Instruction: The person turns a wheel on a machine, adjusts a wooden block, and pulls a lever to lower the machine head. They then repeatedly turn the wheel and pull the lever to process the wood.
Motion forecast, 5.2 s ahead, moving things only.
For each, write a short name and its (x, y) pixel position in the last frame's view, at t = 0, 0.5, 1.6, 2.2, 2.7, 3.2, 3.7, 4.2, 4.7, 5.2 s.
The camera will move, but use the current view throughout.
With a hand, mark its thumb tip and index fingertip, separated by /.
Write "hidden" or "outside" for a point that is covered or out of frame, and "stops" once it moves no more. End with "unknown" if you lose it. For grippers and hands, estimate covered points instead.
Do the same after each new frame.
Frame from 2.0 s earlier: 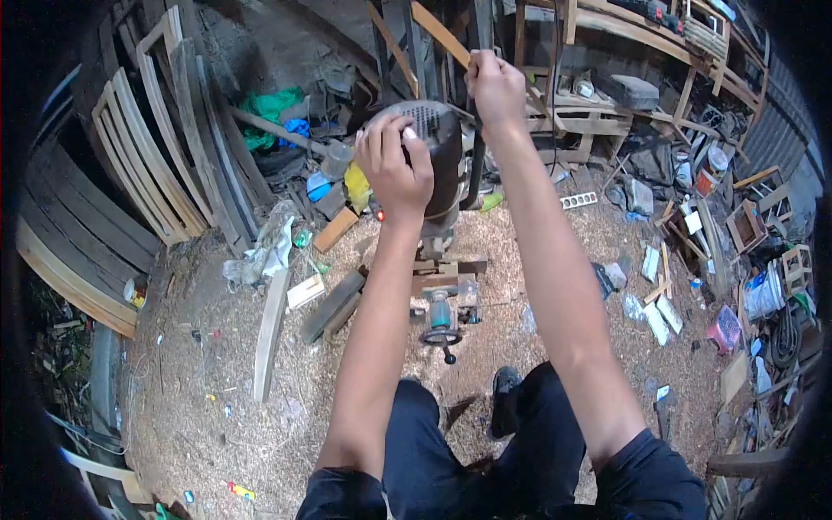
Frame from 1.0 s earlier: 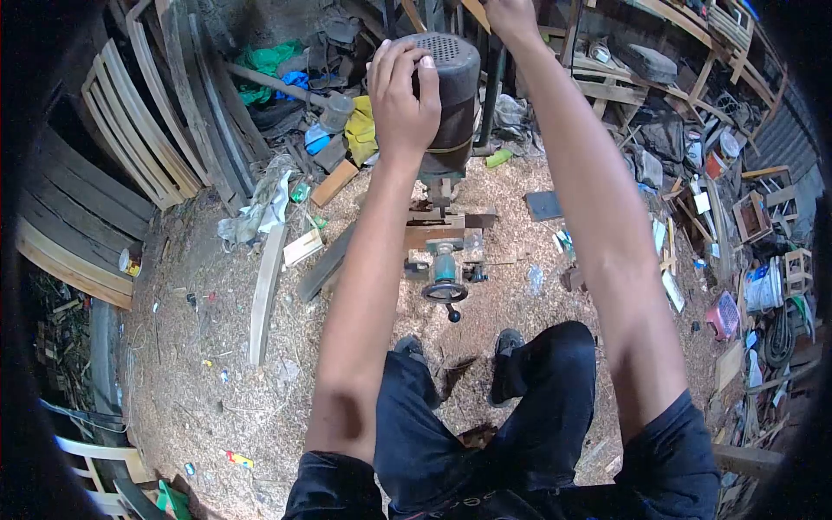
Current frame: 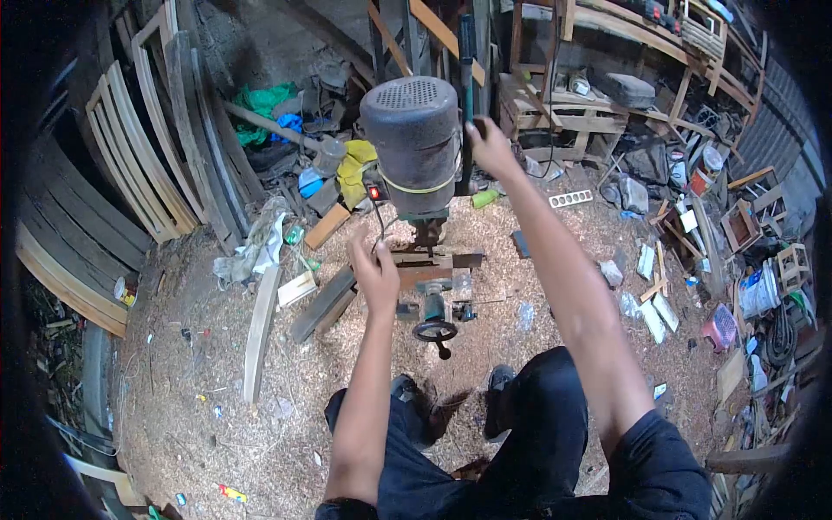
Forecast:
green feed lever with black grip: (467, 97) (466, 138) (466, 138) (466, 138) (466, 138) (466, 138) (466, 138) (467, 59) (469, 103) (472, 157)
grey machine head with motor: (413, 143) (413, 143) (413, 143) (413, 143) (413, 143) (413, 143) (413, 143) (428, 137) (431, 146) (432, 151)
left hand: (383, 242)/(369, 228) (429, 318)/(420, 321) (423, 317)/(422, 319) (453, 353)/(412, 320) (445, 350)/(412, 320) (419, 352)/(408, 322) (423, 334)/(408, 317) (409, 92)/(390, 69) (406, 94)/(405, 72) (407, 103)/(409, 89)
right hand: (468, 128)/(474, 119) (448, 315)/(455, 319) (432, 350)/(452, 326) (450, 327)/(451, 318) (448, 330)/(450, 318) (445, 331)/(445, 318) (445, 325)/(446, 315) (464, 53)/(474, 50) outside/(460, 35) (487, 57)/(472, 86)

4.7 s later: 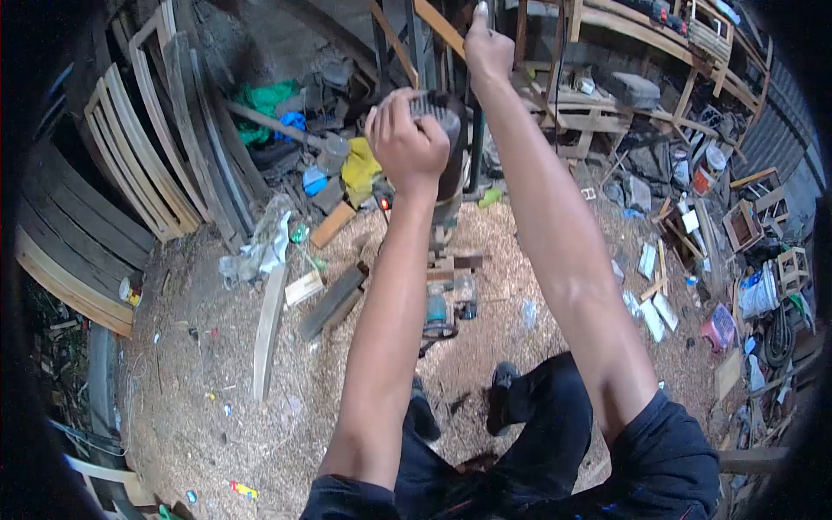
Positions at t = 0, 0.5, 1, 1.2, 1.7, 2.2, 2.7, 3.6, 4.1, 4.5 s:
green feed lever with black grip: (476, 110) (480, 169) (495, 240) (487, 268) (486, 256) (479, 286) (485, 241) (476, 276) (505, 185) (476, 107)
grey machine head with motor: (439, 156) (440, 162) (443, 170) (444, 174) (443, 174) (446, 183) (444, 176) (445, 189) (445, 166) (441, 154)
left hand: (419, 116)/(416, 92) (419, 125)/(421, 109) (421, 140)/(427, 124) (421, 145)/(426, 132) (423, 145)/(427, 134) (426, 158)/(429, 149) (423, 140)/(427, 134) (426, 162)/(430, 158) (420, 133)/(426, 126) (416, 118)/(423, 110)
right hand: (478, 11)/(470, 46) (500, 81)/(484, 109) (532, 269)/(504, 277) (524, 331)/(496, 335) (483, 310)/(499, 276) (476, 345)/(491, 319) (482, 270)/(491, 263) (472, 333)/(483, 320) (493, 180)/(506, 169) (465, 62)/(474, 58)

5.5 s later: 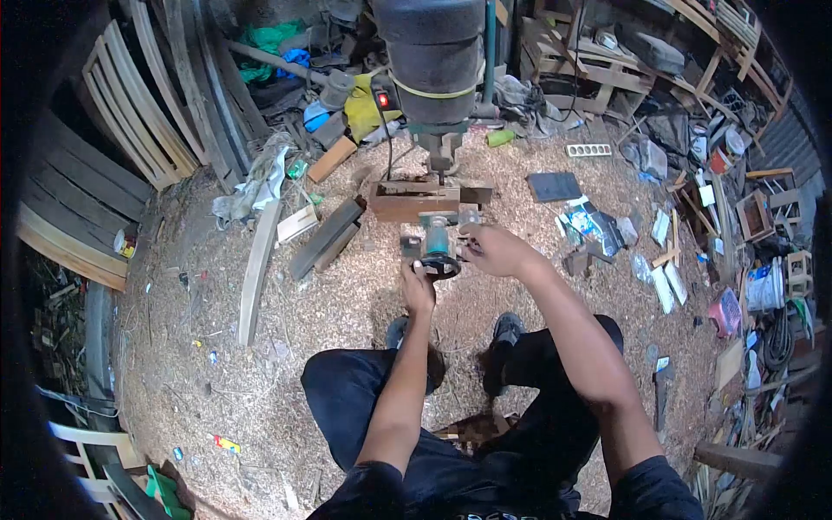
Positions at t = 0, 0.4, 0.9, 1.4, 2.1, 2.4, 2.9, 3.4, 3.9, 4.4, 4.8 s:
green feed lever with black grip: (490, 45) (490, 45) (490, 45) (490, 45) (490, 33) (495, 44) (501, 55) (524, 87) (501, 174) (498, 178) (490, 206)
grey machine head with motor: (434, 58) (434, 58) (434, 58) (434, 58) (452, 47) (453, 59) (455, 64) (457, 72) (454, 82) (458, 85) (458, 94)
left hand: (416, 264)/(409, 259) (402, 259)/(409, 267) (386, 259)/(400, 269) (377, 240)/(382, 239) outside outside (429, 2)/outside (433, 12)/(440, 5) (433, 26)/(441, 20) (434, 25)/(441, 23) (433, 38)/(444, 32)
right hand: (461, 253)/(466, 236) (470, 257)/(478, 245) (466, 246)/(474, 236) (478, 202)/(485, 199) outside outside outside (541, 44)/(521, 69) (541, 219)/(510, 242) (488, 222)/(512, 189) (486, 265)/(503, 233)

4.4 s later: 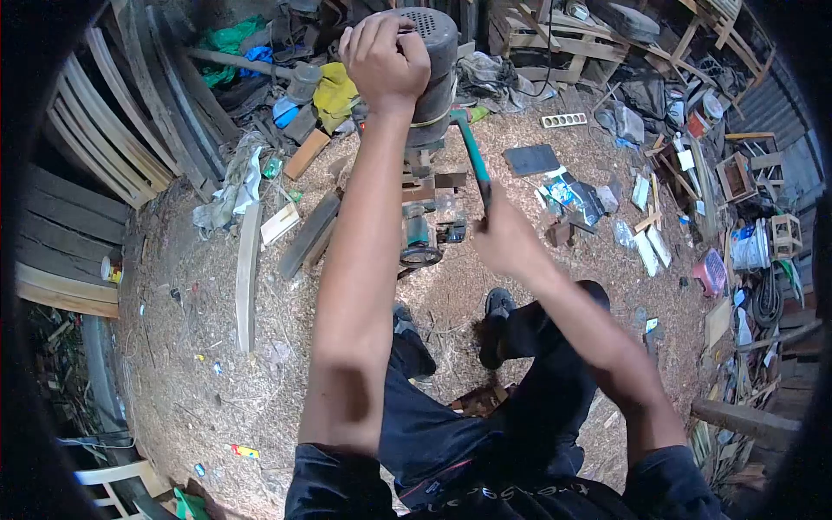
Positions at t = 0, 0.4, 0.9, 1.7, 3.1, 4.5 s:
green feed lever with black grip: (478, 172) (470, 193) (466, 191) (505, 70) (470, 26) (470, 26)
grey machine head with motor: (430, 78) (430, 86) (431, 88) (421, 60) (402, 49) (402, 49)
left hand: (404, 30)/(411, 25) (405, 43)/(415, 34) (408, 55)/(414, 50) (406, 15)/(393, 8) (380, 252)/(367, 240) (370, 184)/(358, 165)
right hand: (473, 220)/(493, 184) (472, 254)/(487, 222) (465, 260)/(478, 232) (505, 14)/outside (475, 253)/(481, 237) (471, 152)/(478, 133)

